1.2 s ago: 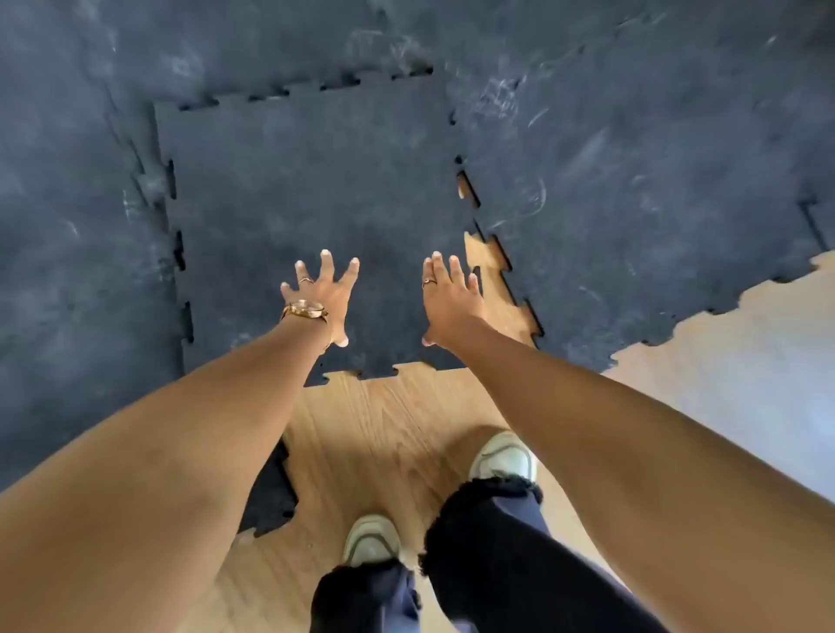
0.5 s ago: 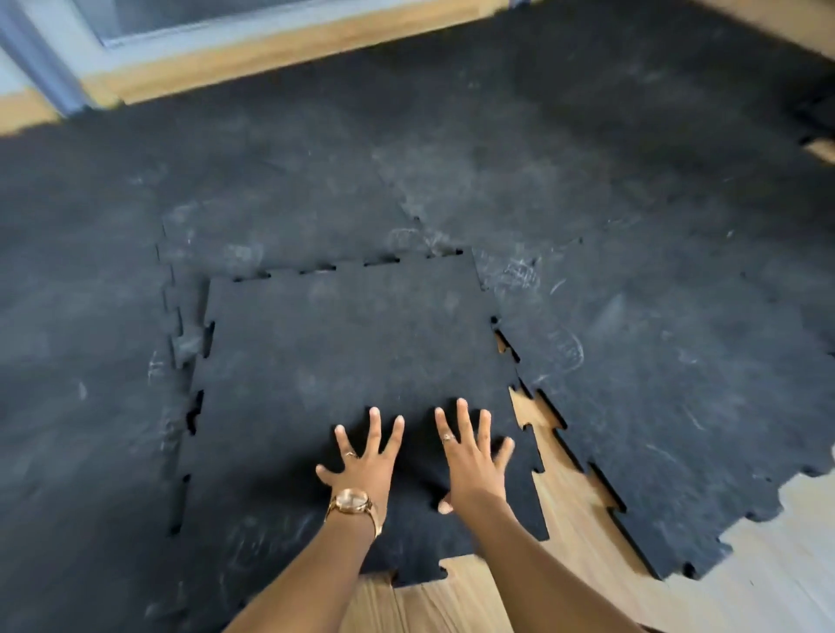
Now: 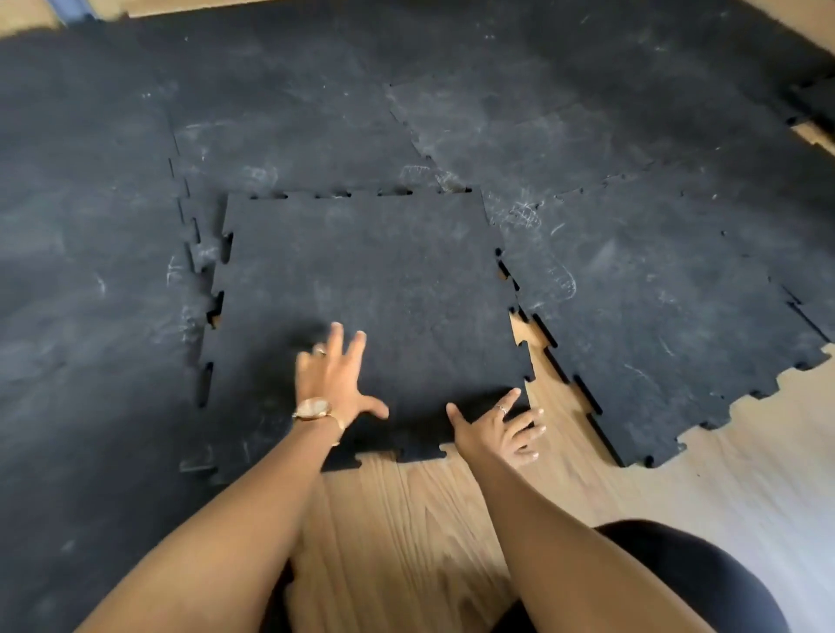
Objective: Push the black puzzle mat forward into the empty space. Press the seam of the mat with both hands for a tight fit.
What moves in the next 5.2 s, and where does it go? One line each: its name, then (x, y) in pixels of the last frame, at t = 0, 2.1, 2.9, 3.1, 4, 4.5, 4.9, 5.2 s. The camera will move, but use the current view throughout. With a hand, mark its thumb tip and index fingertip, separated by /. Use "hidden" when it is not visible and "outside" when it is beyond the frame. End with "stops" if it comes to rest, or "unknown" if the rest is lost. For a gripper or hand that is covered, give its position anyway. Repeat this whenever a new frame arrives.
black interlocking puzzle mat tile: (359, 313) (406, 406) (410, 419) (409, 417) (414, 381) (418, 367) (410, 379) (423, 367)
left hand: (381, 404)/(354, 336) (352, 536)/(305, 576) (336, 554)/(285, 588) (344, 495)/(309, 501) (510, 423)/(556, 334) (514, 383)/(558, 332) (517, 389)/(487, 311) (481, 325)/(440, 298)
right hand: (451, 403)/(522, 391) (553, 488)/(557, 489) (550, 507)/(550, 496) (544, 454)/(618, 480) (524, 428)/(600, 391) (528, 434)/(594, 399) (621, 331)/(632, 352) (597, 325)/(628, 330)

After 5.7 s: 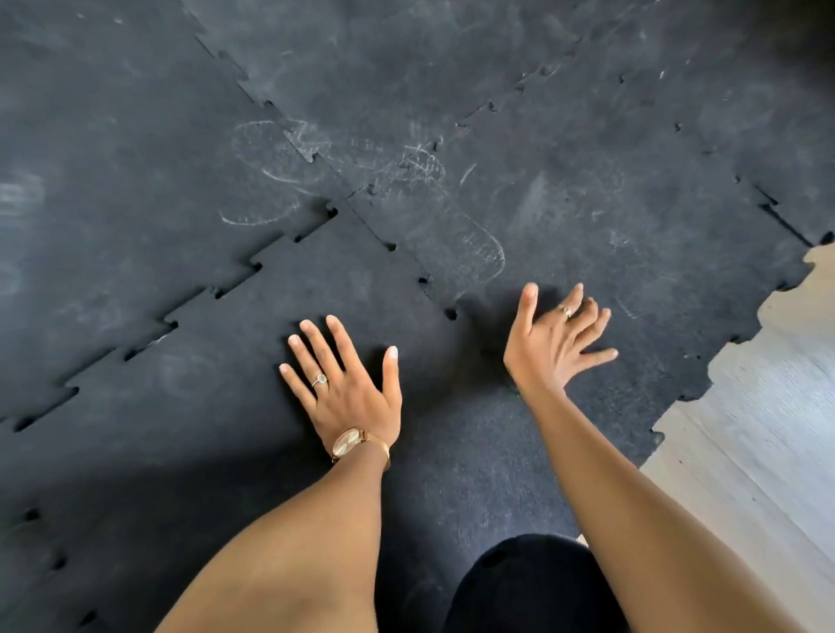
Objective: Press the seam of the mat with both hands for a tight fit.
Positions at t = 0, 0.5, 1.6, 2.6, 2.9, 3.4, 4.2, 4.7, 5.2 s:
black interlocking puzzle mat tile: (311, 450) (318, 447) (315, 447) (278, 439) (267, 439) (275, 435) (282, 433) (267, 427) (277, 426)
left hand: (387, 351)/(327, 324) (386, 351)/(326, 325) (309, 275)/(253, 258) (306, 277)/(250, 260) (306, 275)/(249, 259) (309, 277)/(252, 258) (265, 307)/(206, 283) (227, 322)/(158, 310) (230, 324)/(161, 310)
right hand: (534, 288)/(585, 286) (445, 263)/(500, 234) (439, 257)/(479, 228) (329, 145)/(368, 98) (336, 177)/(369, 133) (279, 147)/(304, 101) (265, 171)/(294, 138) (183, 107)/(217, 53) (195, 209)/(219, 163)

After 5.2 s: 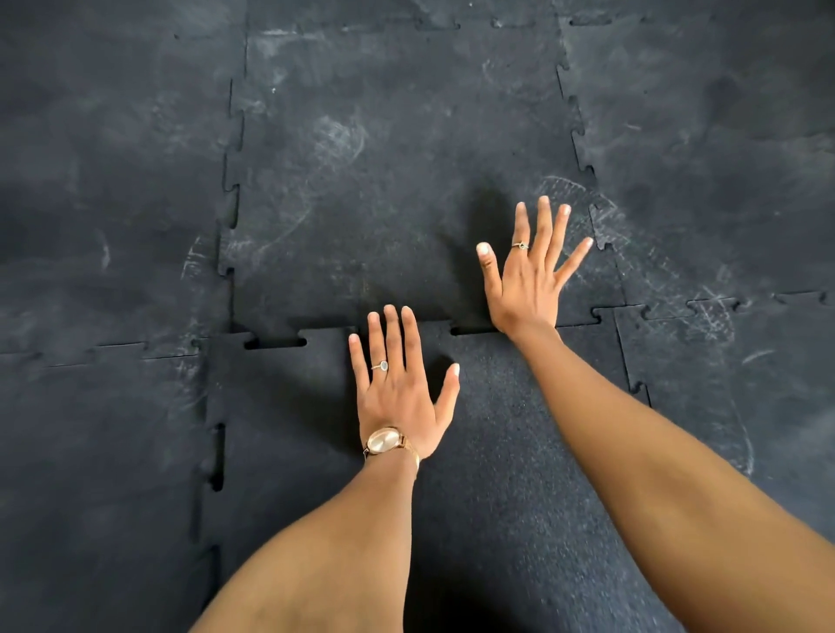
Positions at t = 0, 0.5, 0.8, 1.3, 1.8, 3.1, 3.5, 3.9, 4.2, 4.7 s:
black interlocking puzzle mat tile: (437, 489) (440, 489) (439, 491) (434, 497) (437, 488) (438, 488) (431, 488) (430, 500) (439, 496) (424, 500)
left hand: (449, 365)/(401, 314) (450, 363)/(400, 312) (448, 364)/(400, 313) (437, 363)/(402, 317) (493, 265)/(465, 211) (454, 274)/(450, 234) (374, 267)/(339, 219) (359, 260)/(334, 219) (209, 232)/(112, 193) (272, 280)/(218, 245)
right hand: (483, 244)/(525, 210) (496, 254)/(542, 217) (531, 336)/(581, 322) (528, 344)/(580, 329) (528, 343)/(580, 330) (470, 374)/(528, 377) (465, 370)/(530, 376) (463, 370)/(529, 374) (464, 370)/(531, 375) (462, 376)/(528, 382)

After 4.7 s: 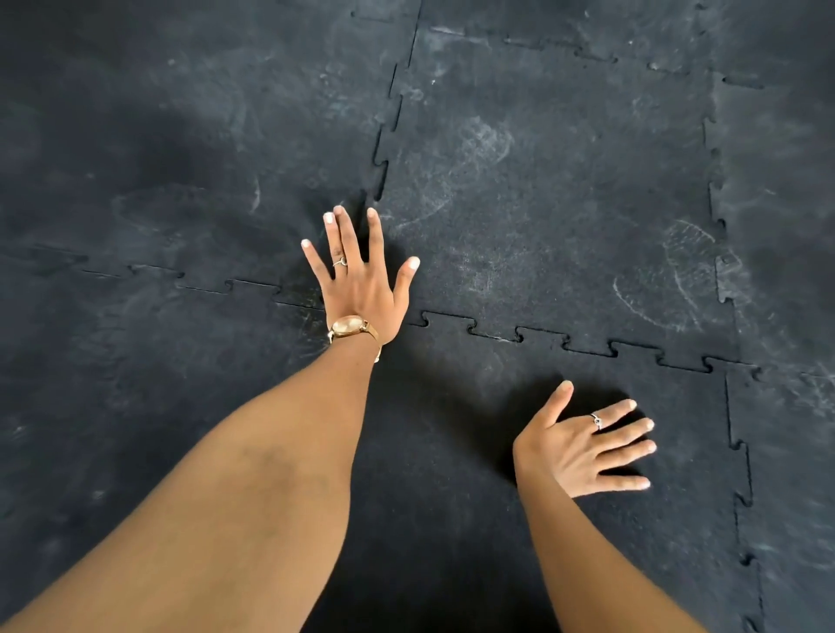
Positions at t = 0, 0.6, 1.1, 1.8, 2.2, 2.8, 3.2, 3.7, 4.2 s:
black interlocking puzzle mat tile: (519, 500) (518, 495) (515, 499) (527, 488) (532, 507) (530, 543) (535, 520) (543, 532) (534, 556)
left hand: (411, 257)/(367, 213) (454, 268)/(438, 205) (442, 283)/(441, 241) (439, 379)/(423, 297) (440, 383)/(420, 300) (408, 438)/(399, 371) (408, 436)/(403, 370) (406, 439)/(403, 372) (394, 462)/(384, 403)
right hand: (571, 390)/(632, 412) (535, 404)/(591, 425) (532, 404)/(590, 423) (532, 404)/(588, 424) (518, 400)/(587, 424) (474, 477)/(530, 462) stops

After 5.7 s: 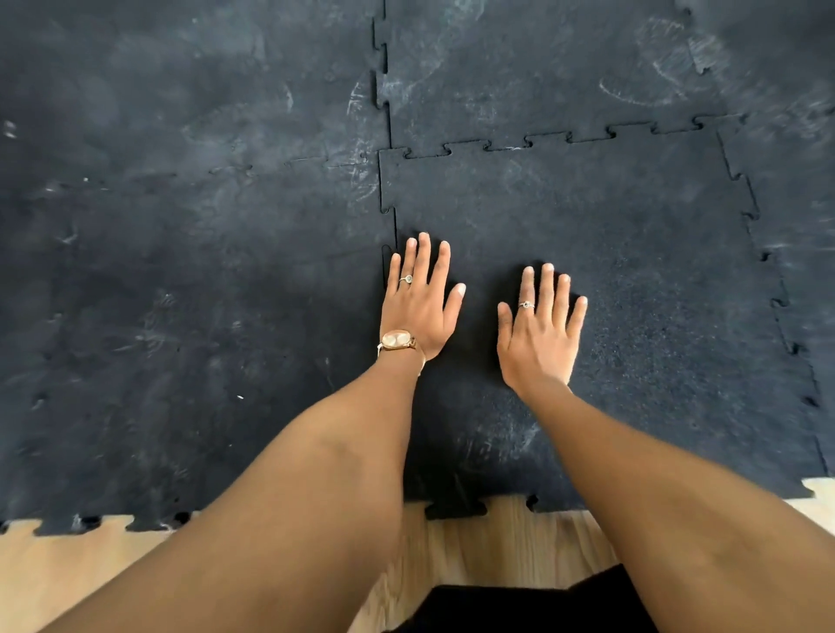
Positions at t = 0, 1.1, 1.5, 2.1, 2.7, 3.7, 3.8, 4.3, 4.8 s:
black interlocking puzzle mat tile: (583, 296) (586, 299) (583, 294) (570, 297) (564, 288) (564, 300) stops
left hand: (456, 286)/(439, 244) (471, 379)/(431, 325) (466, 374)/(433, 326) (469, 440)/(440, 331) (421, 443)/(445, 336) (417, 331)/(436, 244) (417, 358)/(431, 248) (456, 408)/(443, 258) (442, 412)/(440, 268)
right hand: (509, 306)/(538, 272) (512, 339)/(543, 305) (511, 339)/(539, 305) (480, 449)/(541, 342) (483, 469)/(537, 339) (449, 414)/(501, 283) (450, 416)/(516, 289) (469, 437)/(521, 298) (471, 435)/(526, 299)

